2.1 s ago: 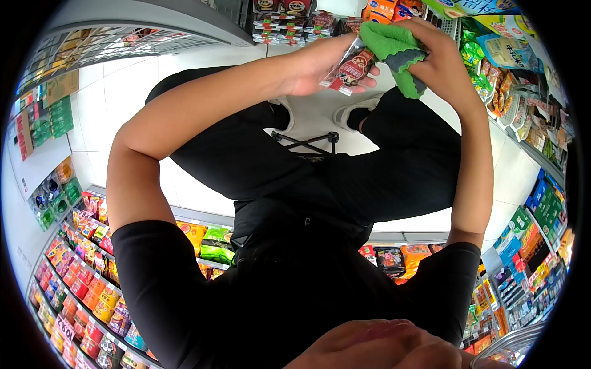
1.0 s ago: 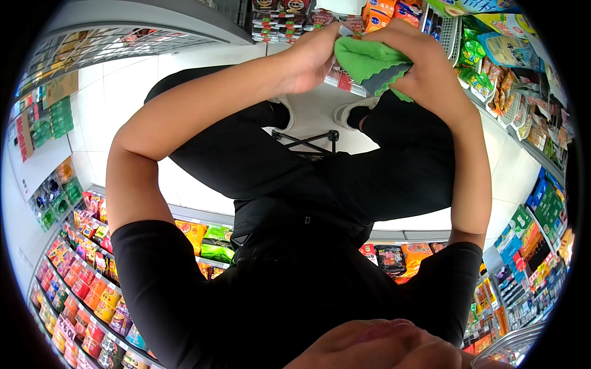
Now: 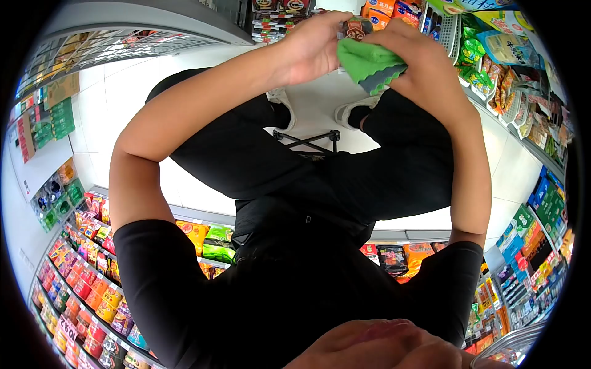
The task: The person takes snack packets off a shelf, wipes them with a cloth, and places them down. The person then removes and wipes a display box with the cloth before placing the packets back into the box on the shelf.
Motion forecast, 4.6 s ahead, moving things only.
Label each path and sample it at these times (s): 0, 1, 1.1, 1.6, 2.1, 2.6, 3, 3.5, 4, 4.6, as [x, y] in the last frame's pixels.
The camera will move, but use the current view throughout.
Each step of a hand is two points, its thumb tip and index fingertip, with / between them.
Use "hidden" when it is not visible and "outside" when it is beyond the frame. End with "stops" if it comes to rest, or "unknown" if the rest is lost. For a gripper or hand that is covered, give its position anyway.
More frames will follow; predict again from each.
green and grey cleaning cloth: [369, 64] [384, 64] [390, 58] [471, 33] [439, 172] [423, 40] [400, 41] [387, 67] [405, 56] [410, 56]
clear snack packet with red label: [354, 37] [345, 26] [343, 23] [347, 5] [351, 9] [355, 13] [357, 32] [360, 81] outside [273, 7]
left hand: [347, 15]/[365, 27] outside/[356, 7] outside/[351, 7] outside outside [345, 6]/[351, 4] [360, 23]/[368, 15] [368, 69]/[378, 59] outside [272, 2]/[276, 0]
right hand: [387, 67]/[368, 40] [402, 70]/[382, 38] [407, 65]/[388, 31] [478, 28]/[483, 11] [441, 168]/[411, 154] [425, 39]/[417, 9] [409, 44]/[402, 11] [394, 69]/[379, 39] [412, 58]/[402, 27] [417, 58]/[405, 28]

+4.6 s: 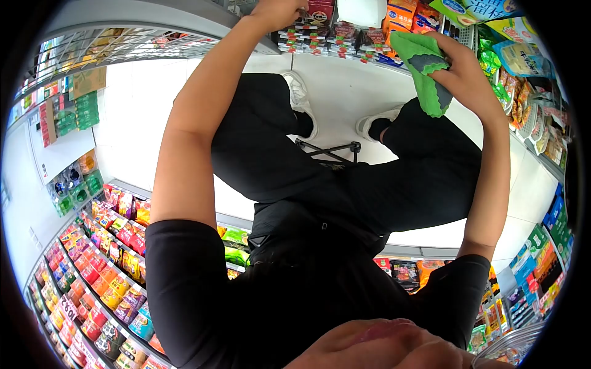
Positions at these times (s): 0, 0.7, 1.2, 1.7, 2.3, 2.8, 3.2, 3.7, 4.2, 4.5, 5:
green and grey cleaning cloth: [424, 66] [423, 67] [423, 67] [425, 65] [441, 58] [448, 54] [448, 54] [450, 56] [452, 58] [455, 59] [440, 69]
clear snack packet with red label: [297, 18] [295, 31] [296, 34] [295, 34] hidden hidden hidden hidden hidden hidden hidden
red and white cardboard display box: [361, 11] [361, 11] [361, 11] [361, 11] [361, 11] [361, 11] [361, 11] [370, 4] [372, 4] [380, 10] [365, 84]
left hand: [296, 13]/[300, 12] [292, 25]/[300, 19] [287, 28]/[300, 20] [293, 27]/[303, 16] [342, 20]/[345, 15] [342, 22]/[344, 20] [345, 18]/[346, 18] [348, 11]/[349, 7] [351, 9]/[350, 6] [354, 18]/[356, 14] [318, 92]/[321, 87]
right hand: [431, 68]/[419, 39] [429, 69]/[420, 38] [430, 68]/[422, 40] [430, 68]/[422, 42] [451, 62]/[445, 37] [454, 60]/[455, 41] [455, 60]/[458, 43] unknown

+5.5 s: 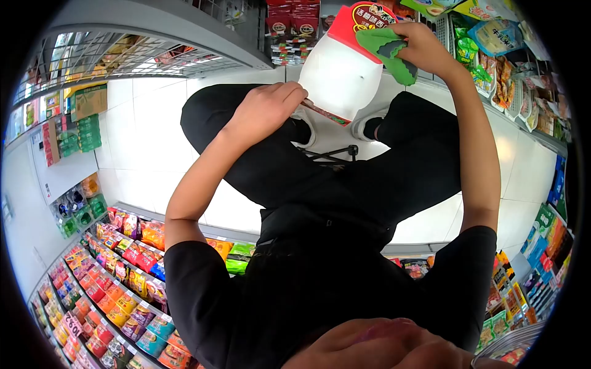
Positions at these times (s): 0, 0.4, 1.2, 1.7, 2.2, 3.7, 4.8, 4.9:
green and grey cleaning cloth: [388, 51] [401, 32] [376, 69] [403, 76] [419, 32] [391, 21] [400, 19] [399, 19]
red and white cardboard display box: [344, 66] [340, 30] [324, 57] [332, 62] [113, 146] [183, 131] [181, 123] [180, 123]
left hand: [290, 104]/[299, 94] [297, 86]/[290, 75] [266, 87]/[339, 6] [279, 95]/outside [136, 180]/[117, 149] [195, 151]/[166, 135] [195, 130]/[180, 110] [189, 131]/[175, 108]
right hand: [400, 53]/[385, 36] [423, 35]/[403, 11] [392, 51]/[383, 36] [400, 41]/[393, 22] [422, 20]/outside [401, 14]/outside [415, 14]/outside [413, 15]/outside

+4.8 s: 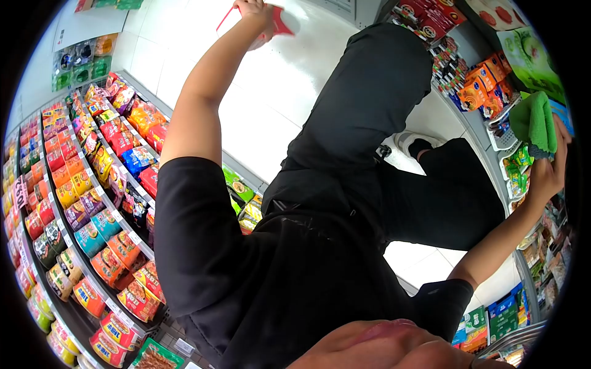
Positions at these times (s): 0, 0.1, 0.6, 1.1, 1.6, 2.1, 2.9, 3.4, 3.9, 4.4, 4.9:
green and grey cleaning cloth: [534, 124] [533, 123] [533, 122] [531, 117] [529, 119] [530, 123] [526, 126] [517, 136] [478, 134] [493, 151] [506, 130]
red and white cardboard display box: [259, 20] [256, 19] [254, 24] [211, 47] [247, 61] [275, 57] [327, 52] [453, 72] [502, 109] [442, 85] [460, 94]
left hand: [269, 36]/[266, 7] [260, 32]/[260, 3] [254, 31]/[242, 2] [171, 38]/[189, 11] [177, 36]/[192, 8] [181, 15]/outside outside [398, 81]/[472, 13] [463, 126]/[522, 67] [435, 75]/[472, 57] [457, 76]/[469, 75]
right hand: [543, 133]/[549, 116] [542, 131]/[549, 115] [543, 134]/[547, 113] [541, 132]/[545, 109] [540, 134]/[542, 110] [541, 138]/[544, 114] [533, 144]/[540, 115] [525, 156]/[530, 122] [481, 132]/[487, 118] [497, 154]/[497, 133] [510, 140]/[509, 110]

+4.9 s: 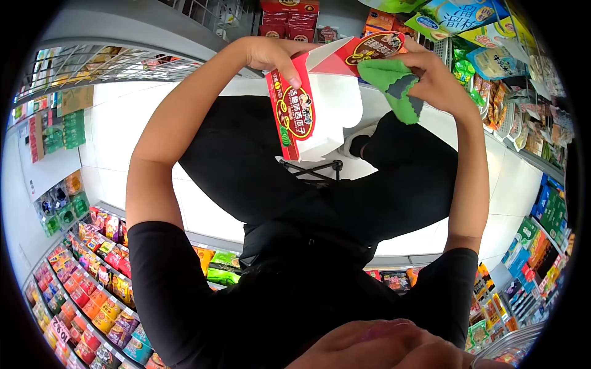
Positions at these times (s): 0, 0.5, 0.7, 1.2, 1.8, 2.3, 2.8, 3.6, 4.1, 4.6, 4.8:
green and grey cleaning cloth: [393, 85] [385, 86] [385, 89] [403, 104] [385, 34] [379, 24] [377, 23] [378, 24] [379, 22] [382, 24] [385, 33]
red and white cardboard display box: [321, 97] [336, 94] [340, 92] [361, 100] [362, 29] [356, 19] [355, 19] [356, 21] [357, 22] [358, 21] [361, 26]
bunch of clear packets of dark snacks: hidden hidden hidden hidden hidden [326, 31] [325, 31] [326, 30] [328, 32] [324, 40] [317, 41]
left hand: [297, 91]/[330, 65] [313, 90]/[334, 69] [327, 72]/[321, 68] [330, 79]/[332, 73] [319, 54]/[318, 47] [329, 46]/[323, 41] [323, 46]/[325, 47] [324, 44]/[328, 42] [324, 45]/[325, 43] [323, 37]/[322, 36] [323, 40]/[321, 36]
right hand: [406, 89]/[382, 63] [396, 87]/[378, 67] [391, 88]/[380, 72] [402, 97]/[400, 88] [396, 42]/[391, 28] [384, 29]/[387, 17] [381, 27]/[385, 14] [385, 28]/[389, 18] [385, 28]/[388, 18] [389, 32]/[394, 26] [391, 32]/[393, 29]

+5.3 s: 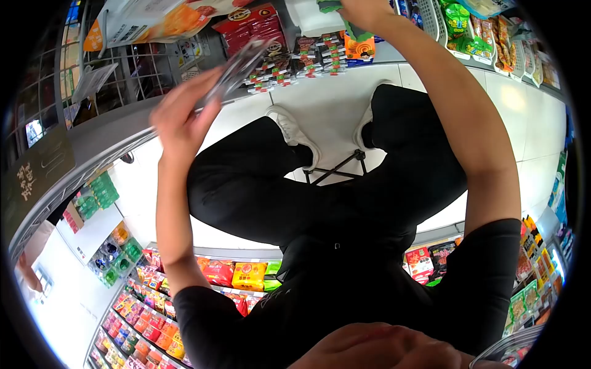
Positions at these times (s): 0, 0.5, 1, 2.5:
green and grey cleaning cloth: [340, 13] [336, 14] [338, 8] [353, 30]
red and white cardboard display box: [314, 15] [299, 17] [304, 13] [299, 3]
bunch of clear packets of dark snacks: [236, 72] [146, 141] [129, 147] [259, 39]
left hand: [218, 94]/[215, 78] [152, 176]/[142, 169] [140, 181]/[135, 174] [228, 72]/[229, 52]
right hand: [348, 10]/[348, 4] [347, 11]/[346, 6] [336, 6]/[340, 1] [350, 26]/[332, 12]

